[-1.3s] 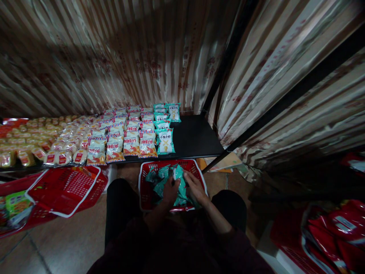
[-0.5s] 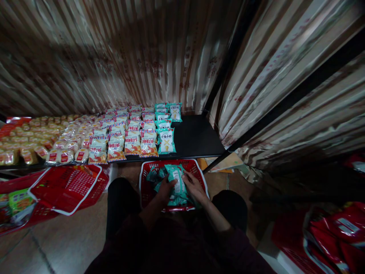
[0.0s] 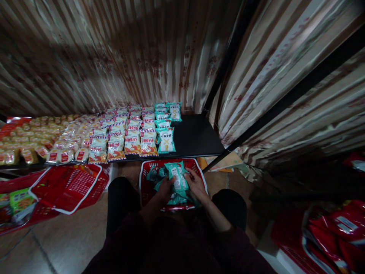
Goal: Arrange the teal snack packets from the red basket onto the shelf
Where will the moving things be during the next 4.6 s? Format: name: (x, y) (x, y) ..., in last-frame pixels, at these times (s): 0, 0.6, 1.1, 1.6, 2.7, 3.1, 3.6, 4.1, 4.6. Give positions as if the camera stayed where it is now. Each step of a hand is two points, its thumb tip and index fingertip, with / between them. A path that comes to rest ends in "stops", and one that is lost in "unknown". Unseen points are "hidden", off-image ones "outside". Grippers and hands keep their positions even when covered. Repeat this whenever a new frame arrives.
teal snack packet: (177, 177) (176, 177) (177, 176) (182, 174) (187, 170) (190, 160) (191, 151) (190, 143) (188, 138)
left hand: (177, 177)/(178, 175) (177, 177)/(177, 175) (177, 177)/(176, 174) (178, 181)/(178, 174) (181, 178)/(179, 172) (185, 170)/(182, 164) (185, 160)/(183, 155) (185, 152)/(182, 148) (186, 150)/(180, 141)
right hand: (184, 174)/(184, 169) (183, 178)/(183, 170) (185, 177)/(181, 172) (182, 176)/(181, 172) (191, 171)/(190, 168) (194, 165)/(194, 159) (195, 154)/(195, 149) (195, 146)/(193, 143) (193, 142)/(193, 140)

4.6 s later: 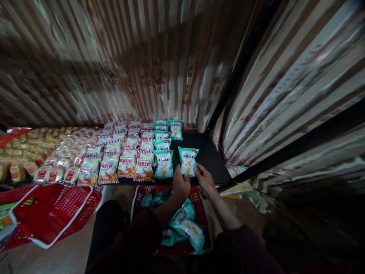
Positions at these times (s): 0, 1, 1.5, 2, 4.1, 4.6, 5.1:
teal snack packet: (188, 162) (183, 148) (181, 142) (182, 139) (177, 134) (177, 134) (176, 137)
left hand: (185, 177)/(179, 165) (183, 158)/(178, 150) (184, 150)/(177, 145) (184, 146)/(177, 142) (180, 141)/(172, 136) (184, 145)/(176, 139) (186, 159)/(188, 155)
right hand: (193, 168)/(194, 163) (189, 154)/(188, 151) (186, 148)/(186, 146) (186, 146)/(186, 143) unknown

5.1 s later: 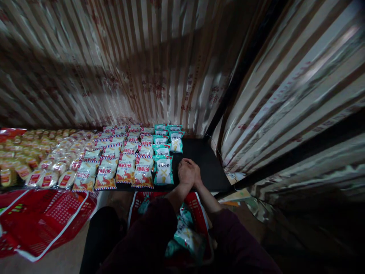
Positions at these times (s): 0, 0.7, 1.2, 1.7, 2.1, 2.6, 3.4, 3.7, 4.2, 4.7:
teal snack packet: (190, 241) (190, 241) (190, 241) (187, 235) (185, 228) (184, 217) (191, 203) (188, 197) (190, 198) (192, 196)
left hand: (186, 164)/(188, 161) (180, 211)/(181, 205) (179, 227)/(179, 227) (172, 225)/(173, 215) (176, 212)/(175, 214) (178, 207)/(178, 208) (186, 215)/(189, 213) (183, 209)/(184, 206) (185, 210)/(180, 199) (186, 210)/(186, 199)
right hand: (186, 165)/(182, 163) (182, 212)/(175, 204) (183, 224)/(181, 225) (180, 221)/(181, 222) (182, 215)/(181, 208) (188, 205)/(185, 206) (197, 191)/(192, 191) (196, 200)/(193, 195) (199, 209)/(197, 201) (200, 213)/(200, 201)

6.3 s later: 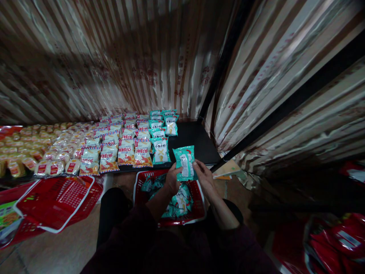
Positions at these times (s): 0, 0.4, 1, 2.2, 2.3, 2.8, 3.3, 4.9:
teal snack packet: (185, 163) (187, 160) (182, 152) (185, 143) (186, 142) (184, 142) (180, 137) (173, 131)
left hand: (185, 166)/(185, 161) (184, 158)/(185, 159) (183, 150)/(183, 152) (180, 147)/(182, 143) (180, 147)/(183, 143) (184, 150)/(182, 143) (182, 146)/(178, 139) (178, 137)/(172, 134)
right hand: (194, 163)/(192, 161) (193, 158)/(191, 158) (189, 151)/(191, 148) (186, 149)/(189, 143) (187, 148)/(190, 143) (189, 145)/(189, 144) (185, 140)/(185, 138) unknown

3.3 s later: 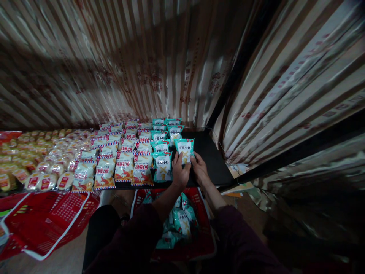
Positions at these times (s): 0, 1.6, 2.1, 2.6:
teal snack packet: (184, 151) (177, 145) stops
left hand: (187, 163)/(182, 153) (183, 151)/(176, 147) (183, 153)/(176, 147) (185, 157)/(180, 150)

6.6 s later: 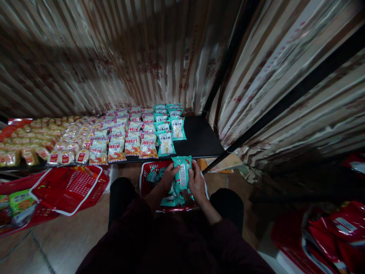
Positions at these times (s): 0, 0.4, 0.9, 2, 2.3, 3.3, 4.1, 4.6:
teal snack packet: (182, 173) (183, 170) (189, 172) (186, 182) (189, 179) (190, 169) (193, 157) (190, 149)
right hand: (191, 170)/(191, 161) (193, 172)/(188, 166) (193, 176)/(194, 166) (191, 185)/(186, 172) (193, 182)/(191, 171) unknown

